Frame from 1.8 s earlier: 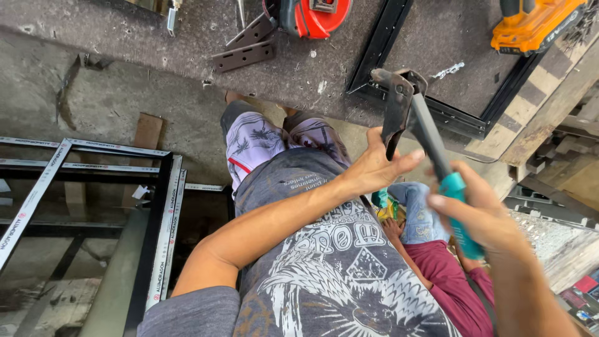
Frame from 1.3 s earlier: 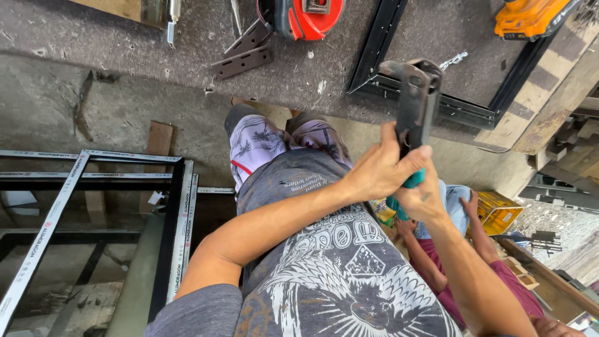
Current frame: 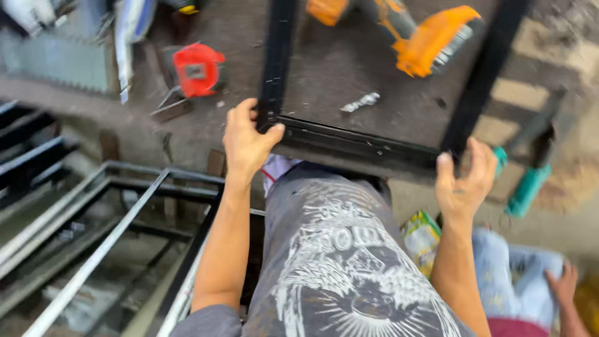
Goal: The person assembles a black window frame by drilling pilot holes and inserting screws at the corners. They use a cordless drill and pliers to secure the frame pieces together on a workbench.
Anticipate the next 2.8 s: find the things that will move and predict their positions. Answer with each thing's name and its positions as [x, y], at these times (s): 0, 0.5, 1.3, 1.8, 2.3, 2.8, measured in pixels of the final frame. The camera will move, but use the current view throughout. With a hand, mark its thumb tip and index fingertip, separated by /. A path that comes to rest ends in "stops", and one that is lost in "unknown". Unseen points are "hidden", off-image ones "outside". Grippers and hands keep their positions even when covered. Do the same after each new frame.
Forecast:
black rectangular window frame: [374, 84] [402, 84] outside outside outside outside
left hand: [278, 130]/[251, 105] [289, 126]/[276, 107] [283, 81]/[266, 74] outside outside outside
right hand: [450, 160]/[476, 145] [442, 157]/[480, 129] [488, 133]/[519, 117] [486, 5]/outside outside outside

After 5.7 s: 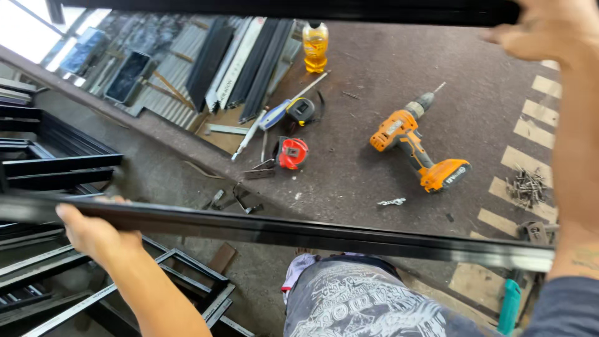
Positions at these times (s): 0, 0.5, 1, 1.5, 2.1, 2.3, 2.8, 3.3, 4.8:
black rectangular window frame: [290, 126] [336, 195] [348, 210] [343, 191] [350, 187] [341, 190] [344, 190] [340, 188] [392, 186]
left hand: [59, 216]/[84, 204] [248, 315]/[255, 304] [304, 330]/[300, 320] [328, 308]/[338, 292] [206, 210]/[224, 204] [207, 191]/[212, 182] [221, 188]/[214, 180] [218, 184]/[216, 179] [262, 167]/[258, 178]

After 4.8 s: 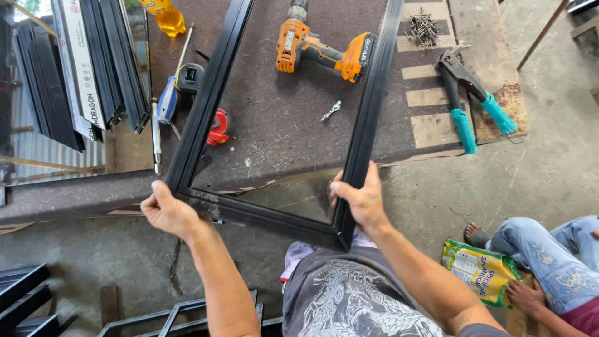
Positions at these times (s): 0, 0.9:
black rectangular window frame: [285, 112] [344, 57]
left hand: [160, 186]/[167, 199] [286, 141]/[270, 136]
right hand: [338, 186]/[353, 167] [388, 96]/[412, 73]

